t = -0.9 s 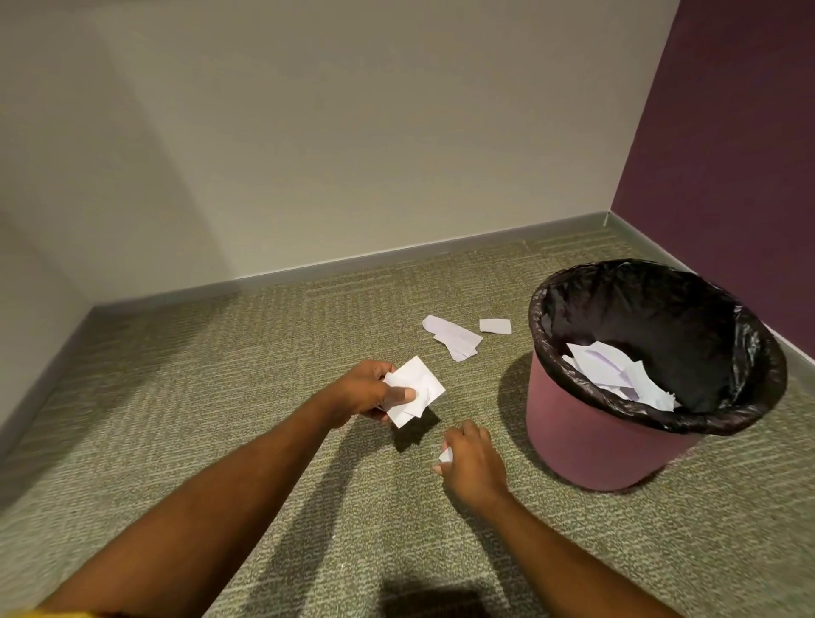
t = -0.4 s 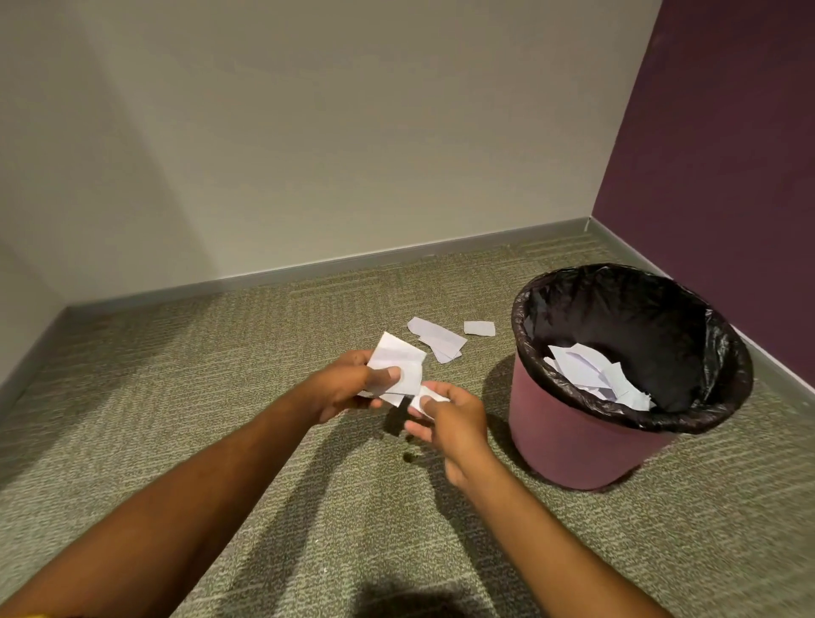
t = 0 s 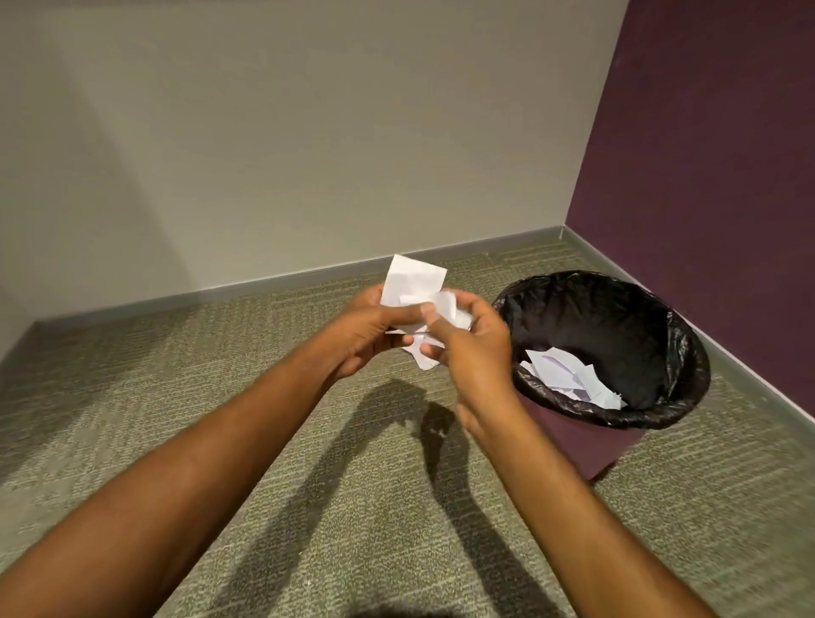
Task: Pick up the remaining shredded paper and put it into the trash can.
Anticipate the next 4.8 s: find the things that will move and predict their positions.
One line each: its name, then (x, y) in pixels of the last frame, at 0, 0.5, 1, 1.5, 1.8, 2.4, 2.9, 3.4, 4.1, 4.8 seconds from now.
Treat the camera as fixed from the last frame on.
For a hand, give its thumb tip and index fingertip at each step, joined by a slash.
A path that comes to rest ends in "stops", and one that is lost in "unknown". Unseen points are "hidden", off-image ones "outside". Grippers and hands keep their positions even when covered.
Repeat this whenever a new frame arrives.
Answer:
bunch of white paper pieces: (418, 293) (545, 305) (552, 367) (552, 367) (552, 367) hidden hidden hidden hidden hidden
overlapping white paper strips: (422, 354) (422, 354) (422, 354) (422, 354) (422, 354) (388, 311) (377, 318) (377, 322) (384, 343) (380, 379)
small rectangular white paper piece: (459, 335) (459, 335) (459, 335) (459, 335) (459, 335) (459, 335) (459, 335) (448, 333) (420, 346) (407, 352)
left hand: (430, 313)/(426, 296) (557, 298)/(542, 293) (542, 276)/(539, 279) (433, 323)/(432, 327) (397, 370)/(393, 363) (433, 359)/(417, 321) (422, 353)/(413, 342) (403, 362)/(401, 340) (397, 367)/(397, 356) (383, 400)/(382, 390)
right hand: (430, 312)/(440, 297) (562, 286)/(576, 271) (585, 288)/(599, 273) (426, 337)/(428, 312) (412, 399)/(411, 376) (415, 407)/(419, 396) (436, 370)/(441, 357) (444, 336)/(451, 328) (428, 353)/(424, 343) (409, 359)/(413, 357)

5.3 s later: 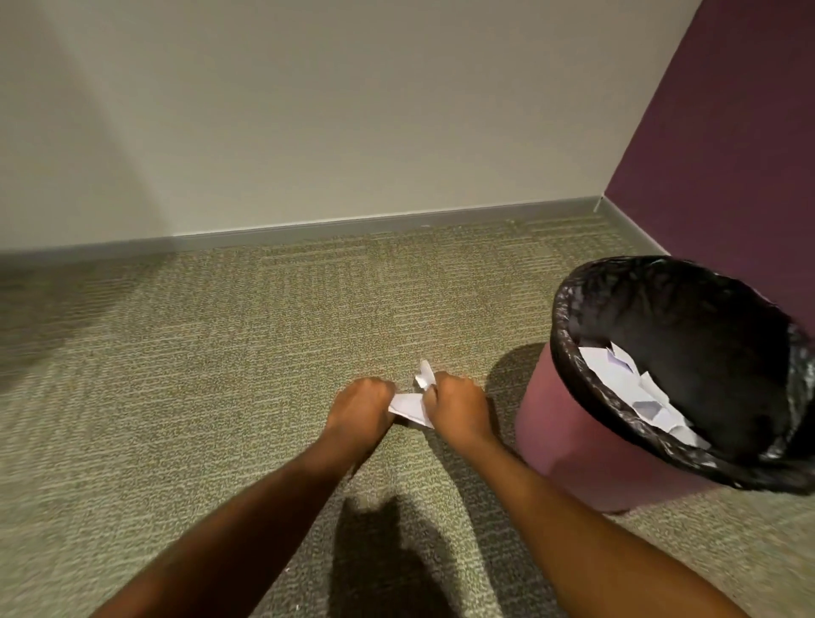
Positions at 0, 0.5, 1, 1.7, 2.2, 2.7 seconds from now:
overlapping white paper strips: (410, 406) (424, 401) (445, 313) (695, 296) (708, 317) (659, 392)
small rectangular white paper piece: (425, 375) (451, 372) (482, 285) (742, 259) (764, 286) hidden
left hand: (396, 405)/(388, 407) (400, 389)/(402, 398) (417, 303)/(444, 287) (661, 258)/(681, 252) (669, 300)/(652, 276) (650, 287)/(655, 267)
right hand: (432, 386)/(439, 391) (443, 392)/(438, 379) (459, 304)/(457, 287) (676, 280)/(678, 249) (701, 311)/(712, 280) (684, 296)/(698, 269)

